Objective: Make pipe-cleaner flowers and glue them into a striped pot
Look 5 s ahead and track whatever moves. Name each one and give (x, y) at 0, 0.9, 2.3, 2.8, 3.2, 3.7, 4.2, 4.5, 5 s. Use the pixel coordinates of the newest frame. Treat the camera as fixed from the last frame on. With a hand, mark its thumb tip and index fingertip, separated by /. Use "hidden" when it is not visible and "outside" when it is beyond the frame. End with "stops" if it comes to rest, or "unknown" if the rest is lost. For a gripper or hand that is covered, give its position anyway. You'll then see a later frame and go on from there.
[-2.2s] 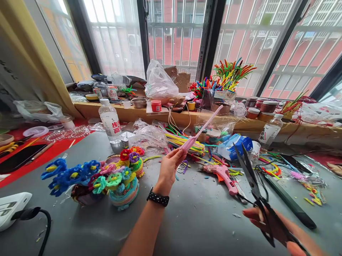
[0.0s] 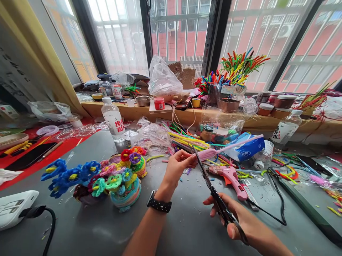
large black-handled scissors: (213, 191) (213, 195) (213, 191) (211, 191) (211, 191) (211, 192) (209, 189) (208, 187) (201, 181)
bunch of pink pipe cleaners: (207, 154) (209, 154) (210, 153) (214, 157) (214, 157) (214, 157) (213, 159) (212, 158) (206, 158)
right hand: (228, 233)/(208, 205) (215, 219)/(209, 213) (220, 218)/(211, 212) (217, 218)/(210, 215) (217, 217)/(210, 215) (216, 216)/(210, 215) (219, 214)/(206, 209) (211, 210)/(207, 209) (210, 202)/(200, 202)

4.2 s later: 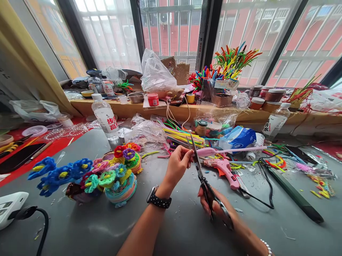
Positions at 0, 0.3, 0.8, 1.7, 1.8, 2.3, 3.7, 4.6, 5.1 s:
large black-handled scissors: (203, 181) (201, 179) (194, 173) (189, 174) (189, 174) (189, 176) (205, 171) (238, 170) (260, 187)
bunch of pink pipe cleaners: (206, 151) (205, 151) (199, 151) (194, 154) (194, 154) (186, 157) (186, 164) (186, 163) (186, 159)
left hand: (195, 150)/(190, 155) (194, 150)/(190, 154) (188, 150)/(184, 154) (182, 152)/(180, 156) (183, 152)/(181, 156) (182, 152)/(180, 155) (173, 155)/(176, 157) (184, 165)/(184, 165) (181, 158)/(184, 159)
right hand: (211, 202)/(200, 199) (204, 199)/(201, 199) (203, 192)/(194, 193) (201, 183)/(191, 195) (196, 184)/(192, 196) (193, 187)/(193, 197) (205, 183)/(208, 192) (230, 181)/(231, 180) unknown

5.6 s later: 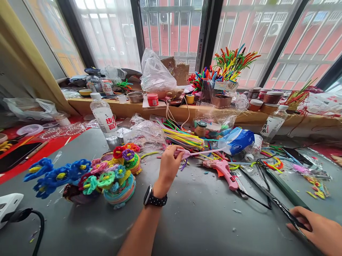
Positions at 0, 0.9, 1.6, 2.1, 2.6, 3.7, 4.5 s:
large black-handled scissors: (277, 203) (267, 194) stops
bunch of pink pipe cleaners: (186, 154) (190, 152) (191, 157) (183, 152) (183, 150) (196, 146) (194, 153)
left hand: (182, 151)/(183, 150) (190, 150)/(185, 141) (197, 157)/(196, 159) (186, 148)/(184, 147) (185, 147)/(183, 145) (184, 147)/(184, 147) (184, 146)/(184, 142)
right hand: (286, 221)/(290, 217) (186, 156)/(191, 164) (193, 152)/(195, 155) (193, 148)/(197, 152) (193, 154)/(193, 156) (194, 147)/(193, 151) (194, 156)/(196, 162)

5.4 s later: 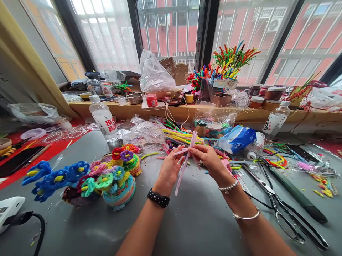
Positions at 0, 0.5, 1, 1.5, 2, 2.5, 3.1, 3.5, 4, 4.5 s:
bunch of pink pipe cleaners: (190, 149) (196, 147) (196, 149) (189, 159) (191, 152) (190, 151) (189, 153) (188, 154) (192, 154) (192, 154)
left hand: (181, 149)/(181, 146) (191, 151)/(190, 152) (187, 147)/(187, 148) (189, 154)/(188, 154) (184, 150)/(184, 149) (183, 148)/(184, 147) (188, 151)/(187, 147) (189, 152)/(184, 146) (194, 155)/(189, 148) (193, 155)/(193, 152)
right hand: (188, 149)/(186, 152) (195, 147)/(192, 150) (194, 149)/(191, 152) (188, 162)/(189, 167) (189, 153)/(187, 157) (188, 151)/(185, 152) (187, 155)/(186, 159) (193, 150)/(191, 152) (192, 148)/(190, 150) (194, 146)/(192, 150)

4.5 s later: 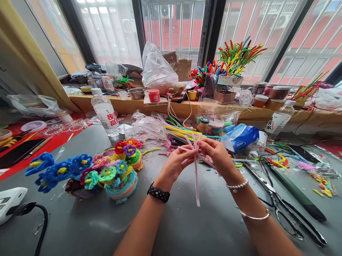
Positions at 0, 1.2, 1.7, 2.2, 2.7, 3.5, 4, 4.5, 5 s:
bunch of pink pipe cleaners: (196, 150) (191, 149) (200, 158) (192, 149) (194, 152) (187, 147) (187, 145) (190, 147) (193, 150)
left hand: (197, 151)/(196, 148) (194, 148)/(187, 143) (204, 158)/(198, 156) (196, 149)/(190, 148) (197, 150)/(196, 150) (188, 145)/(186, 145) (187, 144)/(186, 144) (189, 145)/(190, 145) (194, 147)/(193, 147)
right hand: (198, 142)/(195, 146) (203, 141)/(202, 144) (204, 143)/(203, 148) (202, 139)/(201, 140) (199, 145)/(197, 145) (188, 153)/(189, 158) (196, 162)/(193, 163) (198, 155)/(194, 153) (195, 150)/(198, 152)

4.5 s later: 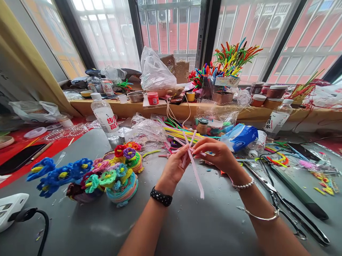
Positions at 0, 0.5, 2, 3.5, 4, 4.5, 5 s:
bunch of pink pipe cleaners: (189, 149) (192, 152) (198, 143) stops
right hand: (196, 156)/(193, 155) (194, 151)/(197, 153) (196, 147)/(196, 146) (197, 146)/(195, 146) (196, 146)/(195, 147) (206, 143)/(203, 134) (185, 187)/(165, 185)

